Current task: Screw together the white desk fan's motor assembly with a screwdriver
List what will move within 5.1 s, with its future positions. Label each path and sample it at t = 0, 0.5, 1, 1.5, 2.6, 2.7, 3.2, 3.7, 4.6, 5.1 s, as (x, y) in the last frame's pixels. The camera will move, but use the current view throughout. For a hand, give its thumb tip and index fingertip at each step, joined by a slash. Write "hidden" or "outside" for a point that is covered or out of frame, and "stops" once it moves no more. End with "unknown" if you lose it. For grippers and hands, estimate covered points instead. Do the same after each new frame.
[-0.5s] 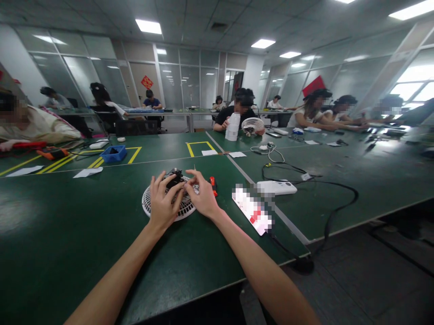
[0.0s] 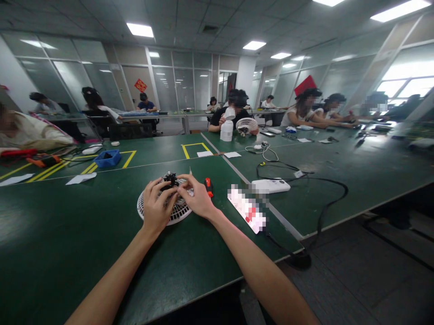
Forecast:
red and black screwdriver: (210, 191) (206, 186) (203, 182) (199, 173) (202, 174) stops
left hand: (176, 193)/(176, 190) (172, 192)/(172, 190) (173, 193)/(173, 191) (169, 193)/(169, 190) (166, 190)/(166, 187) stops
right hand: (179, 189)/(175, 178) (204, 189)/(204, 179) (200, 187)/(202, 181) (196, 170)/(202, 167) (200, 171)/(209, 166) (200, 172)/(209, 165) (201, 175)/(207, 161) (201, 174)/(206, 162) (201, 173)/(208, 166) (203, 172)/(210, 167)

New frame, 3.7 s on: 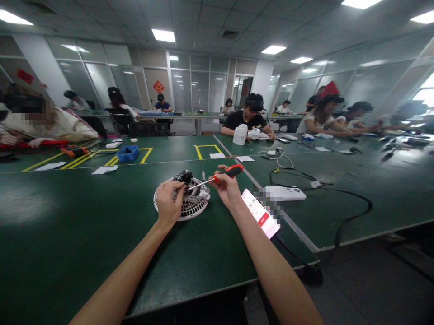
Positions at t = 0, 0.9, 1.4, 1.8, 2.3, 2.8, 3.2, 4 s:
left hand: (182, 186)/(183, 186) (184, 186)/(184, 184) (183, 186)/(184, 185) (183, 186)/(184, 184) (181, 186)/(182, 184) (182, 186)/(182, 185) (185, 188)/(181, 176) (185, 185)/(171, 177)
right hand: (217, 175)/(222, 164) (217, 174)/(224, 168) (219, 174)/(225, 169) (217, 173)/(224, 169) (216, 176)/(222, 165) (217, 172)/(224, 166) (220, 171)/(227, 168) (225, 175)/(230, 178)

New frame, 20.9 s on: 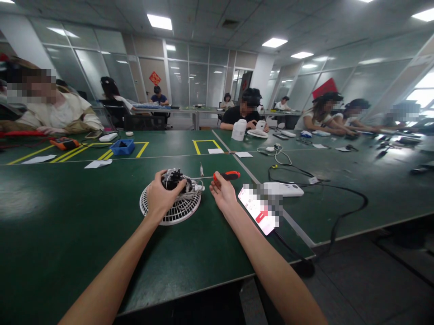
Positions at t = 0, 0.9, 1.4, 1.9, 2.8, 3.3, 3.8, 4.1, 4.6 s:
right hand: (214, 171)/(219, 176) (215, 173)/(220, 175) (216, 175)/(220, 176) (215, 175)/(221, 176) (217, 170)/(222, 174) (219, 169)/(223, 174) (220, 170)/(224, 173) (217, 172)/(224, 175) (216, 171)/(228, 176)

